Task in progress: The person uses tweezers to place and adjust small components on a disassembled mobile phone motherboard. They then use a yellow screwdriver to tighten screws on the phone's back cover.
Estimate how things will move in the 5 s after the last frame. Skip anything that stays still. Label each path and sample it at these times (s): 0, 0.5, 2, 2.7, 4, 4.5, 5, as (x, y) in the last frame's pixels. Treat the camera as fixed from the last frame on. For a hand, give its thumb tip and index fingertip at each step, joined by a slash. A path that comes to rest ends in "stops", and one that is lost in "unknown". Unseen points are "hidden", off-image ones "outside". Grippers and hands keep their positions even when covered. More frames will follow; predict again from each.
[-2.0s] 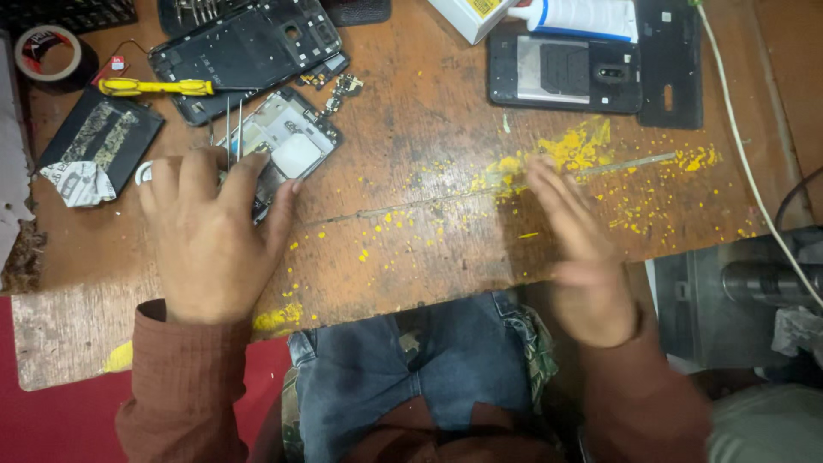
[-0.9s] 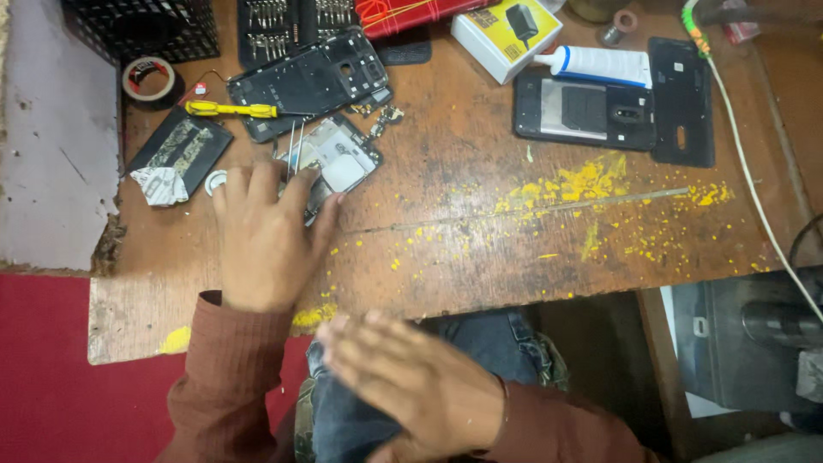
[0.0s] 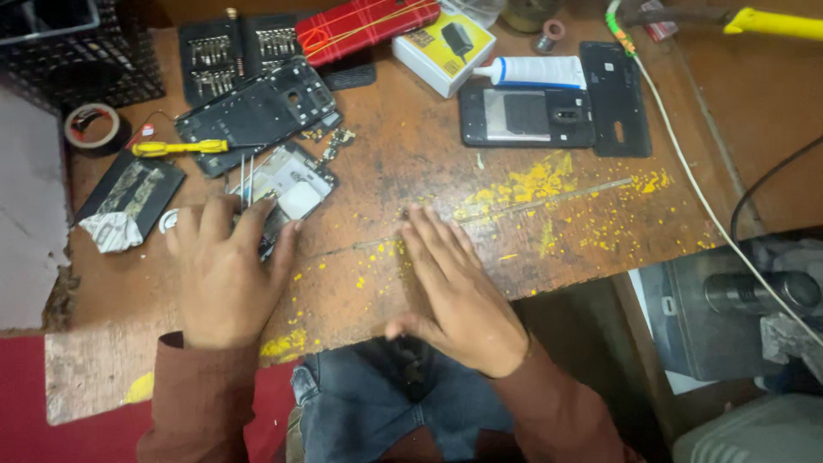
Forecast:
opened phone chassis with silver interior: (280, 193) (282, 189) (276, 198) (298, 221) (377, 221) (380, 245) (396, 231)
phone motherboard: (294, 194) (294, 194) (287, 203) (307, 230) (391, 241) (391, 241) (407, 251)
silver tweezers: (246, 181) (246, 181) (246, 181) (246, 181) (274, 176) (353, 268) (318, 265)
left hand: (292, 230)/(268, 205) (294, 227)/(268, 203) (296, 233)/(241, 188) (291, 262)/(259, 201) (291, 179)/(308, 152) (346, 280)/(343, 266) (375, 264)/(370, 247)
right hand: (389, 329)/(412, 226) (475, 354)/(436, 286) (470, 383)/(488, 338) (455, 418)/(505, 357) (385, 208)/(378, 183) (405, 230)/(386, 211) (421, 229)/(396, 212)

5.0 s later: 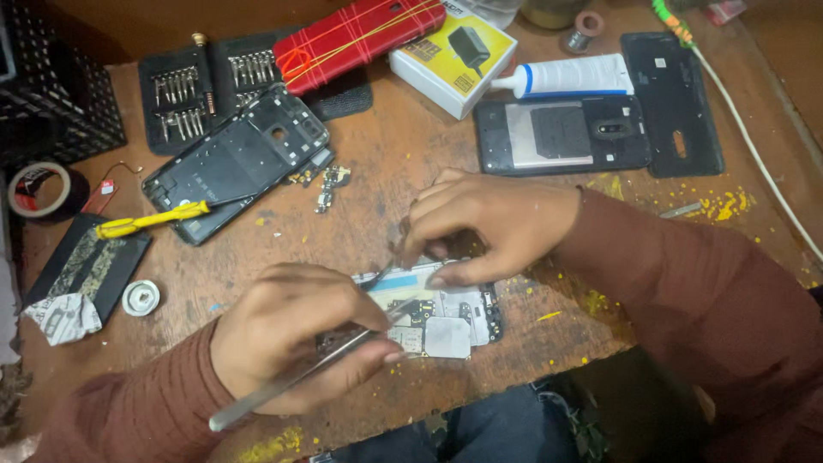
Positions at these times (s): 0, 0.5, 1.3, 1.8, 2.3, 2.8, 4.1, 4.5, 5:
phone motherboard: (427, 327) (433, 319) (423, 261) (401, 251) (411, 224) (420, 231) (405, 262) (427, 172) (407, 179)
silver tweezers: (312, 365) (390, 325) (376, 326) (311, 273) (311, 260) (317, 274) (316, 303) (330, 248) (337, 242)
left hand: (386, 356)/(379, 335) (405, 385)/(426, 300) (374, 335)/(399, 290) (364, 252)/(361, 225) (359, 253)/(365, 208) (360, 255)/(364, 222) (370, 289)/(358, 249) (382, 260)/(348, 195) (389, 277)/(354, 193)
right hand: (443, 291)/(411, 270) (438, 273)/(398, 248) (447, 256)/(403, 222) (441, 253)/(419, 233) (449, 209)/(438, 200) (478, 223)/(430, 203) (438, 276)/(420, 252) (452, 186)/(458, 175) (438, 197)/(431, 180)

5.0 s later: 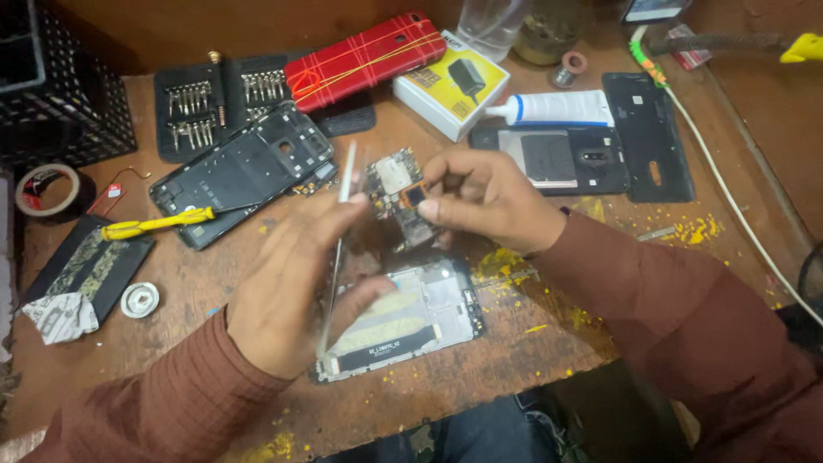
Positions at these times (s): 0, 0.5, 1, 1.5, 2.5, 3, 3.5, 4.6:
phone motherboard: (401, 197) (398, 234) (416, 175) (416, 174) (409, 196) (421, 191) (421, 193) (469, 265)
silver tweezers: (337, 251) (331, 253) hidden hidden (402, 296) (313, 232) (346, 251) (384, 260)
left hand: (382, 287)/(356, 205) (381, 294)/(349, 208) outside unknown
right hand: (430, 214)/(424, 198) (429, 248)/(390, 168) (442, 187)/(417, 124) (441, 194)/(418, 125) (436, 216)/(413, 150) (447, 204)/(420, 147) (448, 204)/(421, 147) (495, 294)/(460, 232)

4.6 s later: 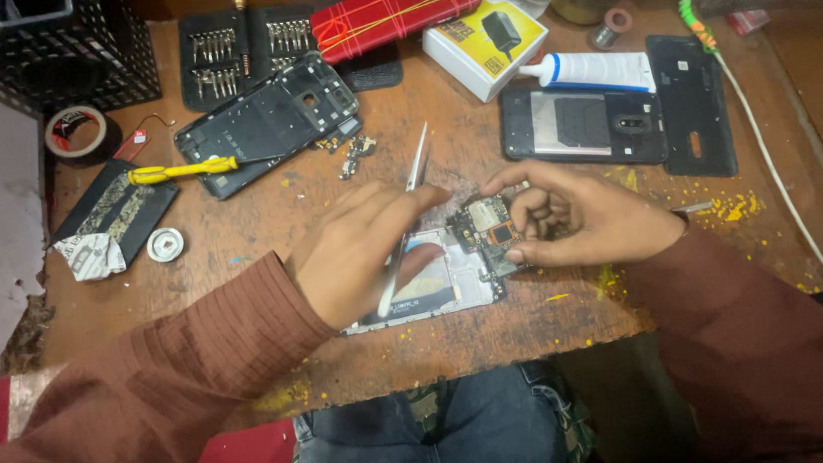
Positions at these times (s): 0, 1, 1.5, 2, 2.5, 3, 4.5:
phone motherboard: (490, 231) (492, 235) (493, 236) (493, 237) (489, 241) (491, 235) (471, 209)
silver tweezers: (405, 219) (424, 220) (420, 219) (421, 216) (426, 211) (408, 211) (400, 201)
left hand: (433, 257)/(442, 194) (442, 236)/(459, 193) (430, 232)/(455, 193) (449, 242)/(460, 194) (461, 244)/(462, 193) (460, 232)/(461, 179) (444, 236)/(442, 169)
right hand: (515, 262)/(483, 198) (517, 269)/(482, 201) (518, 269)/(485, 202) (517, 249)/(488, 203) (516, 248)/(485, 204) (519, 248)/(500, 199) (514, 221)/(508, 187)

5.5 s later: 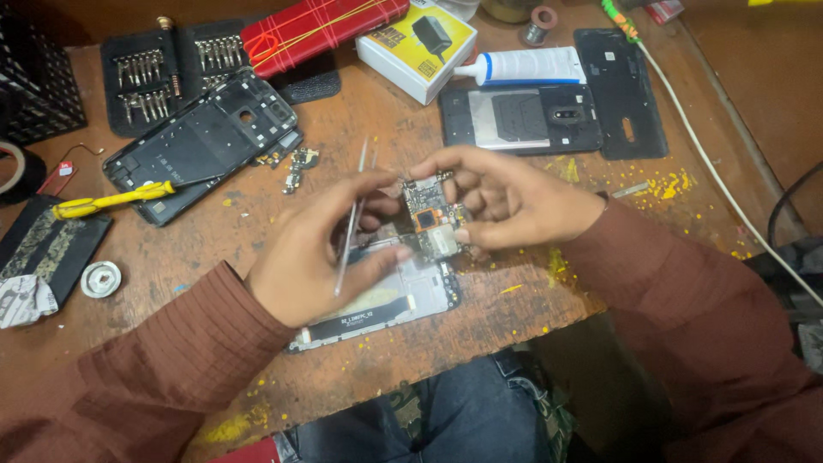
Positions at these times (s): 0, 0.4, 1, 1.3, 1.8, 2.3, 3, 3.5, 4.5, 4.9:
phone motherboard: (433, 219) (434, 229) (432, 251) (427, 255) (452, 254) (455, 265) (444, 266) (430, 274) (424, 277) (422, 278)
silver tweezers: (355, 216) (367, 229) (354, 244) (343, 251) (358, 239) (377, 244) (376, 233) (376, 229) (389, 317) (390, 314)
left hand: (403, 257)/(393, 176) (396, 253)/(401, 205) (385, 253)/(388, 217) (377, 260)/(383, 224) (375, 251)/(392, 211) (397, 260)/(412, 221) (397, 236)/(406, 210) (392, 234)/(401, 207) (387, 334)/(426, 312) (388, 329)/(426, 300)
right hand: (466, 242)/(417, 176) (471, 255)/(415, 189) (473, 296)/(398, 217) (469, 300)/(399, 220) (487, 296)/(417, 221) (501, 303)/(431, 234) (480, 304)/(426, 234) (465, 323)/(427, 228) (462, 327)/(415, 225) (458, 334)/(423, 229)

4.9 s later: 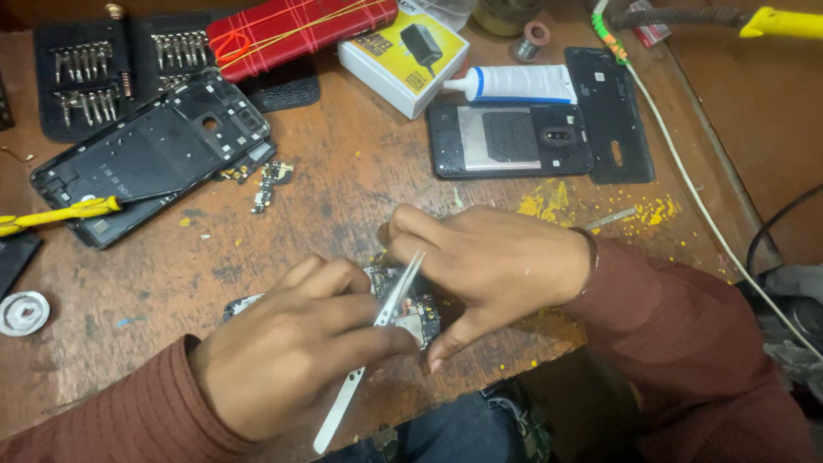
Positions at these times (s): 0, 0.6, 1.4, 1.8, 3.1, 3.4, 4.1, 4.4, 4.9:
opened phone chassis with silver interior: (347, 309) (357, 325) (344, 326) stops
silver tweezers: (370, 350) (352, 296) (337, 266) (336, 268) (341, 264) stops
left hand: (368, 367)/(409, 335) (381, 332)/(397, 288) (359, 327)/(374, 254) stops
right hand: (442, 368)/(406, 253) (452, 361)/(434, 241) (445, 358)/(432, 251) (456, 365)/(415, 252) (464, 358)/(431, 253) (458, 356)/(434, 256) (455, 349)/(433, 257) (455, 344)/(430, 257) (448, 353)/(436, 254)

